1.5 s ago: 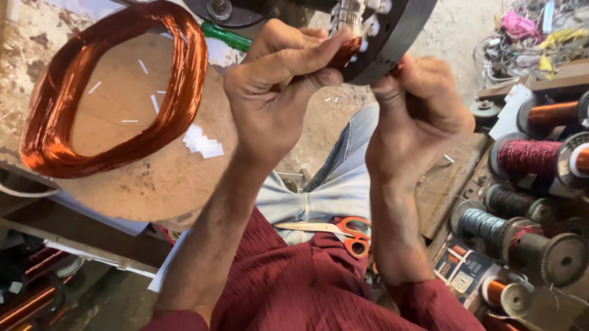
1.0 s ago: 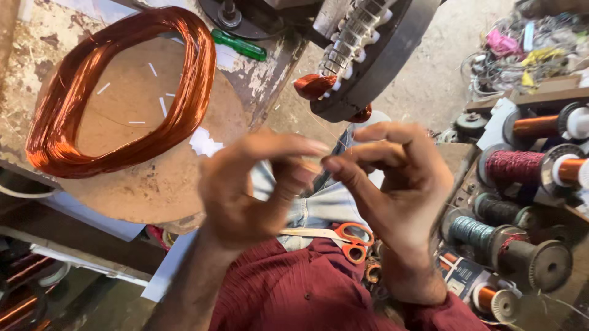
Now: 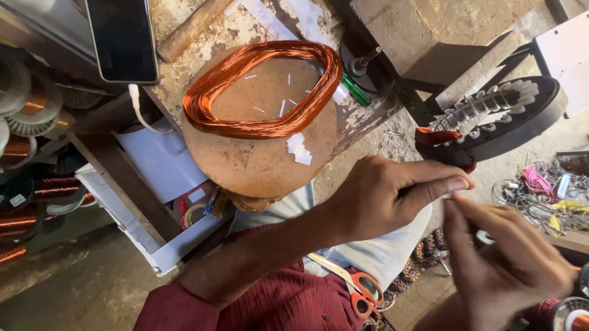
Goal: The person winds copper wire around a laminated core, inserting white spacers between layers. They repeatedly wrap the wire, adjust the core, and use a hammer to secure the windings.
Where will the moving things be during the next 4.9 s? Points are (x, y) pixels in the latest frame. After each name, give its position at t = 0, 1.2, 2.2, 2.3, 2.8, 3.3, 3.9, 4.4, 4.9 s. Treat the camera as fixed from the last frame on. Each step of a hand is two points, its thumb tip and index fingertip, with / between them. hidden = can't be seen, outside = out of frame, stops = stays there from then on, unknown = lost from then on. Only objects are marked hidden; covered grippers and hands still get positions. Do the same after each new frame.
thin copper wire coil: hidden hidden hidden hidden (290, 35) (279, 90) (291, 146) (289, 181) (384, 248)
left hand: (449, 190)/(457, 179) (435, 192)/(466, 179) (260, 33)/(258, 25) (261, 34)/(258, 26) (270, 41)/(271, 30) (214, 49)/(212, 42) (237, 99)/(241, 68) (304, 92)/(259, 52) (360, 119)/(353, 107)
right hand: (464, 195)/(473, 189) (462, 195)/(477, 194) (321, 224)/(323, 212) (314, 221)/(316, 207) (303, 47)/outside (375, 84)/(364, 74) (382, 212)/(358, 201) (311, 299)/(323, 281) outside

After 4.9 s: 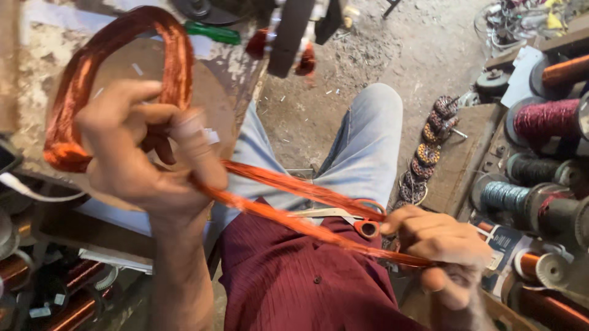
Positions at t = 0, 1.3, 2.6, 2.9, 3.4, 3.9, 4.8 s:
thin copper wire coil: (304, 211) (361, 146) (364, 139) (365, 144) (381, 113) (357, 139) (328, 136)
left hand: (183, 106)/(169, 97) (370, 120)/(387, 124) (287, 134)/(296, 164) (299, 146)/(307, 174) (318, 114)/(328, 142) (296, 132)/(299, 165) (271, 146)/(283, 173)
right hand: (435, 284)/(408, 261) (393, 235)/(413, 211) (428, 134)/(435, 122) (424, 136)/(431, 132) (484, 115)/(499, 107) (374, 134)/(379, 135) (362, 133)/(359, 98)

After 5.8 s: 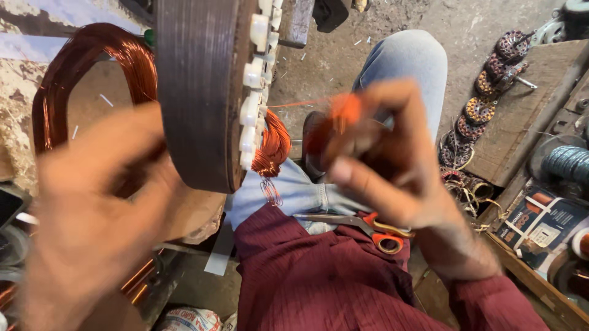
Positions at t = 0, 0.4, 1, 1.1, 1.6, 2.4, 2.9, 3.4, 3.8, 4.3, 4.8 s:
thin copper wire coil: (336, 124) (431, 79) (463, 52) (471, 51) (355, 59) (328, 81) (333, 91) (378, 66) (359, 87) stops
left hand: (185, 157)/(189, 124) (183, 72)/(218, 54) (194, 64)/(183, 44) (189, 71)/(181, 53) (167, 50)/(156, 54) (163, 41)/(152, 42) (165, 45)/(149, 40) (170, 46)/(152, 37) (192, 49)/(172, 40) (202, 59)/(182, 46) (139, 121)/(116, 111)
right hand: (326, 160)/(348, 99) (314, 93)/(372, 26) (318, 105)/(305, 87) (341, 86)/(332, 66) (353, 53)/(353, 41) (328, 45)/(331, 35) (362, 55)/(344, 35) (364, 146)/(360, 107) (412, 154)/(424, 144) (384, 136)/(391, 130) (301, 194)/(291, 167)

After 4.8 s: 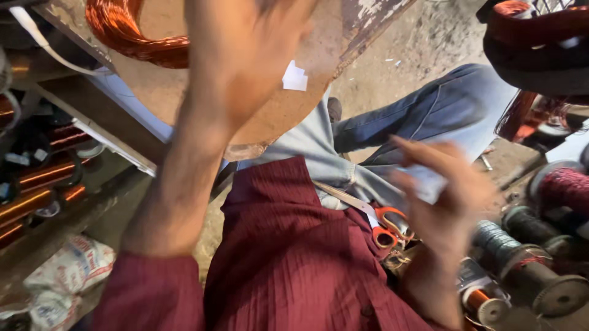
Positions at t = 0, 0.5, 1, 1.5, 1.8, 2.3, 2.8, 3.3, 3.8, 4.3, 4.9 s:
small white paper spacer: hidden (311, 127) (345, 157) (366, 162) (387, 162) hidden hidden hidden hidden hidden hidden
small white paper spacer: hidden hidden hidden hidden hidden hidden hidden hidden (358, 123) (380, 151) (426, 141)
left hand: outside (297, 138)/(285, 101) (325, 153)/(334, 140) (348, 151)/(359, 147) (364, 146)/(378, 149) (488, 41)/outside (524, 89)/outside (465, 24)/outside (356, 129)/(362, 71) (371, 144)/(379, 143) (401, 127)/(401, 103)
right hand: (385, 163)/(403, 132) (322, 125)/(321, 114) (351, 167)/(361, 150) (382, 160)/(382, 151) (406, 157)/(412, 151) outside outside (304, 114)/(314, 81) (365, 137)/(378, 116) (394, 154)/(394, 147) (448, 146)/(468, 134)

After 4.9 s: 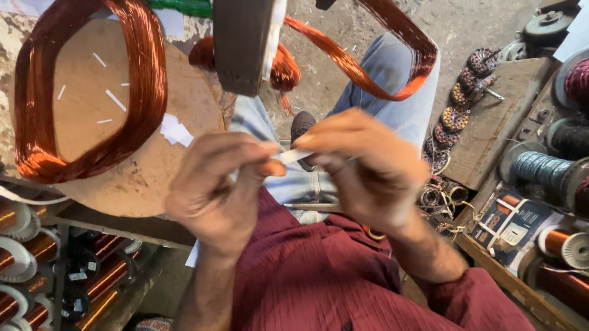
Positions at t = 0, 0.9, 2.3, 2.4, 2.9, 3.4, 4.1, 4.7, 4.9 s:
thin copper wire coil: (373, 44) (373, 44) (357, 59) (361, 64) (404, 67) outside outside outside outside
left hand: (265, 155)/(251, 138) (294, 74)/(181, 33) (284, 124)/(219, 92) (283, 82)/(171, 44) (294, 40)/(242, 5) (231, 21)/outside (192, 5)/outside (176, 15)/outside (221, 9)/outside
right hand: (317, 148)/(316, 135) (335, 53)/(326, 31) (385, 142)/(392, 116) (385, 151)/(393, 132) (526, 104)/(500, 45) (312, 82)/(276, 15) (345, 58)/(345, 35) (336, 59)/(330, 31) (335, 60)/(335, 28)

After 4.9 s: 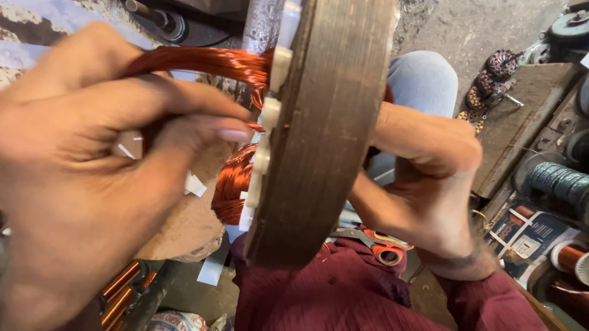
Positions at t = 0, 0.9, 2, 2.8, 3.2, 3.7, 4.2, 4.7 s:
thin copper wire coil: (244, 83) (332, 158) (324, 167) (344, 171) (349, 167) (329, 145) (351, 165) (362, 118)
left hand: (226, 120)/(223, 98) (194, 133)/(238, 111) (220, 92)/(254, 71) (197, 97)/(226, 57) (202, 111)/(241, 64) (224, 113)/(256, 78) (283, 183)/(292, 134) (256, 142)/(285, 123)
right hand: (341, 153)/(342, 125) (366, 117)/(376, 95) (351, 121)/(389, 92) (359, 125)/(420, 91) (329, 86)/(390, 45) (335, 205)/(348, 174) (338, 261)/(378, 218) (347, 166)/(360, 68)

